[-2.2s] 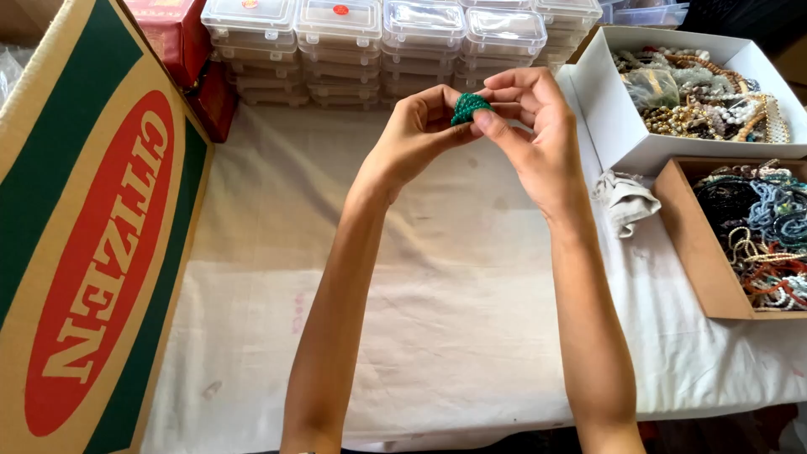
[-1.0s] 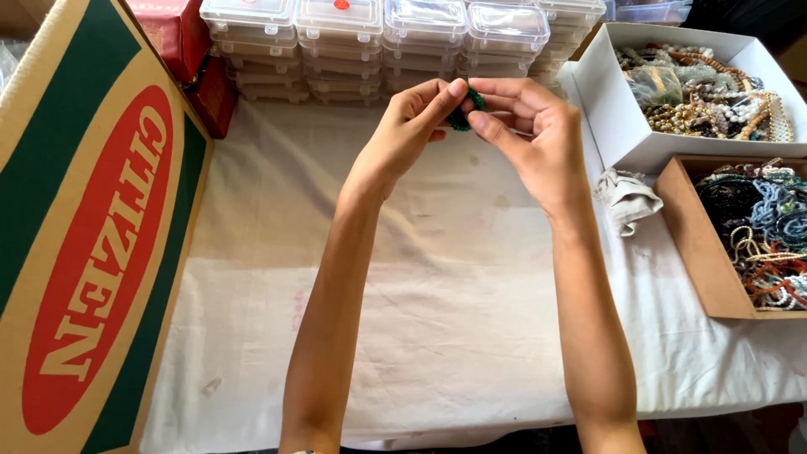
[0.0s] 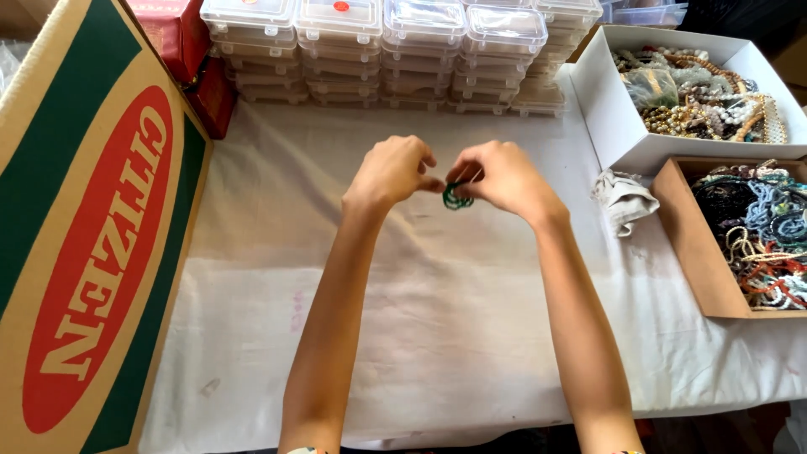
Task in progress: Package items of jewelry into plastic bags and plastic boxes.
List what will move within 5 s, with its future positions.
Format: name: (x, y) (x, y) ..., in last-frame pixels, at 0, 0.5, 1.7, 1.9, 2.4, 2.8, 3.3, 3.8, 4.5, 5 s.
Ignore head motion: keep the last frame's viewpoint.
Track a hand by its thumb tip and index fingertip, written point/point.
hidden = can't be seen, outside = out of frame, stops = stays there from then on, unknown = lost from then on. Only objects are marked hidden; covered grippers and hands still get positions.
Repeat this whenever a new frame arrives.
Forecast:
green bead necklace: (458, 195) (455, 214) (452, 209) (455, 207) (448, 209) (443, 210) (446, 213) (439, 208) (454, 208) (454, 208)
small clear zip bag: hidden hidden hidden hidden hidden hidden hidden outside (427, 111) (450, 160)
left hand: (441, 190)/(431, 163) (440, 183)/(435, 157) (428, 174)/(435, 163) (433, 175)/(436, 162) (578, 301)/(649, 268) outside outside outside (429, 93)/(412, 44) (470, 161)/(467, 91)
right hand: (460, 192)/(452, 179) (461, 208)/(450, 199) (453, 230)/(447, 202) (454, 232)/(448, 195) (422, 237)/(405, 185) (442, 236)/(429, 200) (446, 231)/(436, 194) (438, 227)/(432, 192) (456, 130)/(458, 85) (469, 144)/(471, 108)

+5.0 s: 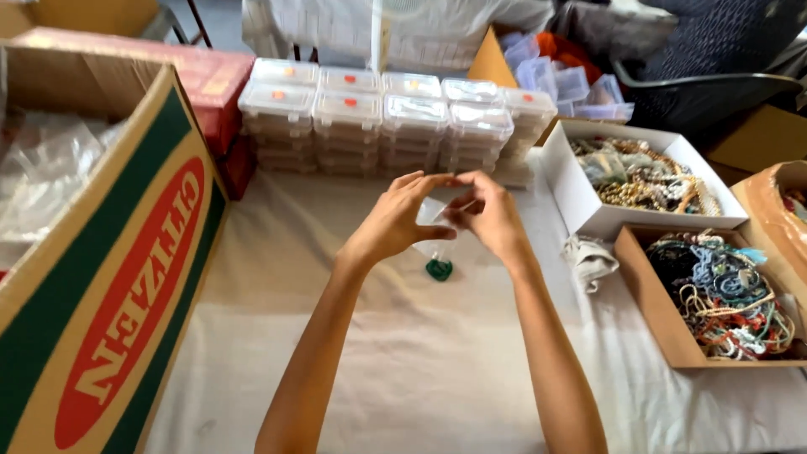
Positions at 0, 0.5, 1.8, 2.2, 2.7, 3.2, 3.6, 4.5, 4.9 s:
small clear zip bag: (435, 227) (439, 202) (441, 201) (445, 202) (455, 196) (449, 198) (441, 199) (416, 213) (415, 216)
left hand: (451, 228)/(448, 173) (439, 215)/(429, 195) (448, 228)/(454, 167) (463, 240)/(454, 163) (445, 212)/(438, 163) (457, 222)/(448, 166) (457, 234)/(449, 164) (420, 245)/(409, 181) (421, 249)/(411, 183)
right hand: (451, 214)/(453, 185) (449, 210)/(451, 181) (455, 198)/(464, 179) (454, 202)/(478, 192) (448, 201)/(469, 201) (464, 198)/(467, 193) (468, 199)/(455, 197) (440, 283)/(435, 257) (439, 283)/(436, 266)

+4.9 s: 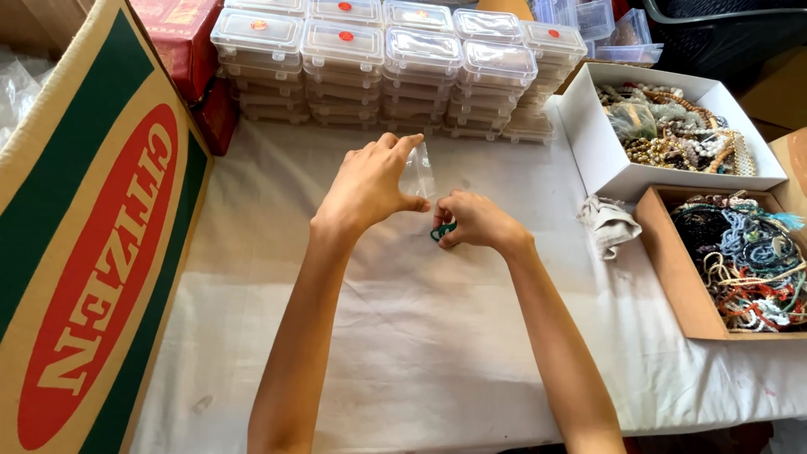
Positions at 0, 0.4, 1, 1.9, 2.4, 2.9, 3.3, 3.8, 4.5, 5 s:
green bead necklace: (444, 231) (463, 187) (463, 186) (466, 158) (428, 215) (443, 192) (456, 171) (449, 202) (464, 166) (480, 162)
small clear zip bag: (420, 174) (428, 185) (442, 186) (449, 175) (447, 179) (451, 163) (454, 160) (455, 175) (465, 136) (482, 153)
left hand: (426, 213)/(417, 135) (430, 222)/(429, 154) (452, 224)/(441, 158) (477, 202)/(446, 140) (472, 210)/(446, 144) (477, 197)/(449, 116) (459, 186)/(437, 124) (458, 190)/(448, 157) (462, 153)/(463, 141) (477, 189)/(481, 134)
right hand: (443, 247)/(440, 229) (454, 192)/(458, 174) (457, 171)/(459, 160) (484, 136)/(471, 130) (477, 148)/(483, 123) (450, 172)/(461, 161) (487, 160)/(488, 154) (481, 165)/(482, 158) (478, 153)/(475, 144) (496, 147)/(494, 135)

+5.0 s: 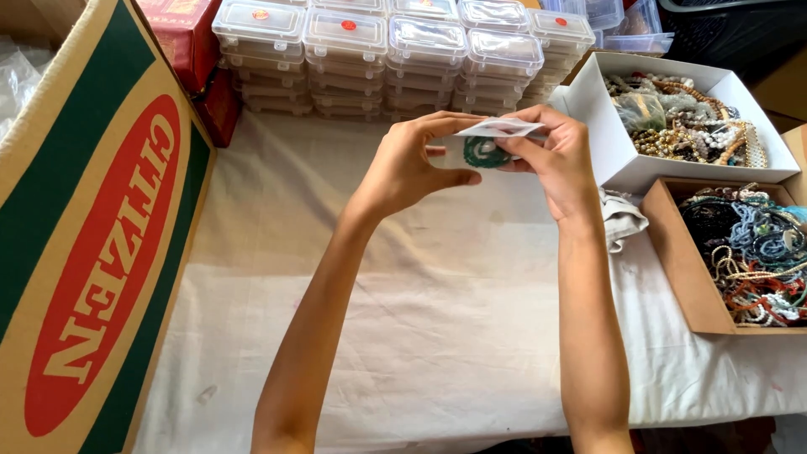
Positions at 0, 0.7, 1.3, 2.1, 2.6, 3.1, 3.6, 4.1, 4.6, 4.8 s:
green bead necklace: (487, 150) (477, 139) (480, 139) (481, 131) (474, 138) (481, 138) (470, 130) (487, 133) (473, 151) (477, 150)
small clear zip bag: (489, 141) (474, 129) (475, 132) (476, 125) (471, 133) (481, 131) (465, 127) (488, 132) (467, 146) (470, 145)
left hand: (484, 178)/(488, 121) (474, 140)/(458, 136) (464, 138)/(457, 86) (452, 134)/(423, 64) (448, 120)/(452, 118) (479, 159)/(488, 116) (474, 151)/(443, 75) (480, 158)/(486, 137) (467, 136)/(454, 99) (459, 130)/(443, 94)
right hand: (503, 135)/(502, 123) (502, 124)/(493, 113) (505, 120)/(501, 124) (512, 115)/(527, 90) (504, 117)/(519, 107) (513, 119)/(520, 110) (497, 121)/(498, 101) (501, 120)/(507, 113) (487, 130)/(490, 128) (493, 125)/(497, 129)

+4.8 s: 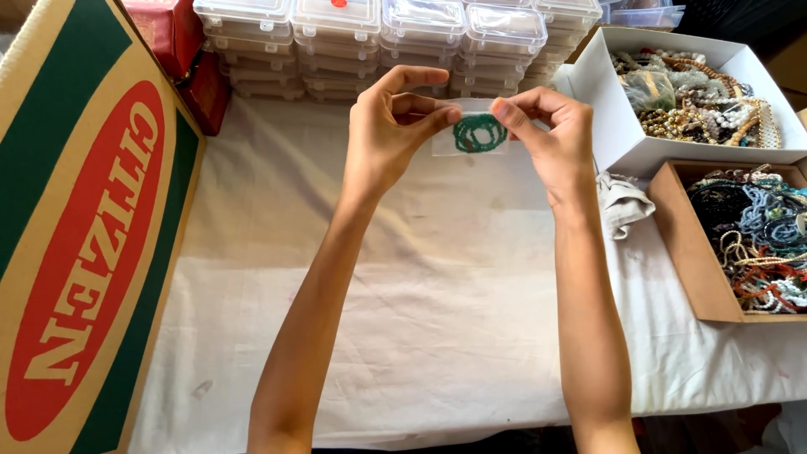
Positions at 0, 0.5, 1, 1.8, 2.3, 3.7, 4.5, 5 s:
green bead necklace: (479, 132) (468, 138) (441, 199) (439, 205) stops
small clear zip bag: (472, 127) (462, 134) (438, 195) (439, 203) (438, 203) (431, 203) stops
left hand: (459, 112)/(443, 73) (450, 119)/(435, 87) (420, 184)/(424, 170) (416, 213)/(423, 193) (407, 223)/(413, 191) (408, 221)/(414, 190) (408, 213)/(417, 196) (400, 224)/(402, 189)
right hand: (496, 106)/(500, 110) (487, 118)/(493, 99) (456, 183)/(452, 174) (462, 214)/(448, 193) (466, 222)/(454, 193) (457, 211)/(444, 195) (452, 209)/(435, 195) (458, 208)/(449, 190)

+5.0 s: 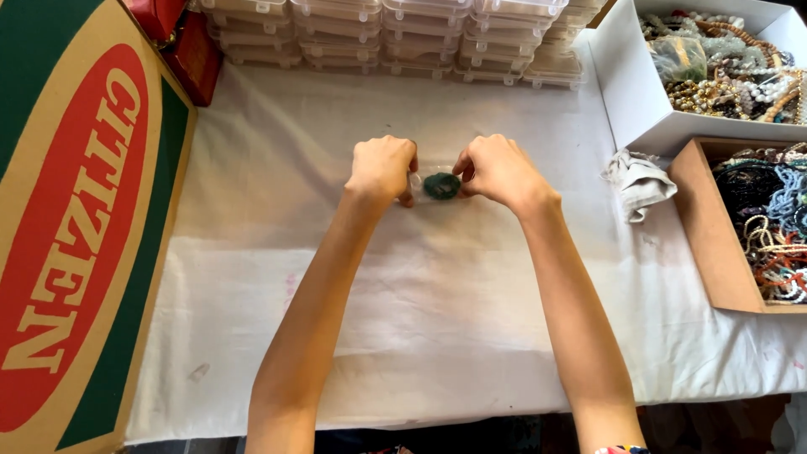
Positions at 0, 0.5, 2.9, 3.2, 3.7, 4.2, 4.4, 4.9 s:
beige drawstring pouch: hidden hidden hidden (371, 262) (441, 151) (475, 102) (488, 94) (466, 98)
left hand: (405, 207)/(408, 171) (422, 191)/(427, 172) unknown
right hand: (466, 192)/(458, 173) (455, 192)/(440, 173) (564, 93)/(557, 75) (465, 242)/(469, 104) (471, 146)/(476, 118) (500, 93)/(494, 53) (486, 115)/(494, 49) (468, 134)/(486, 51)

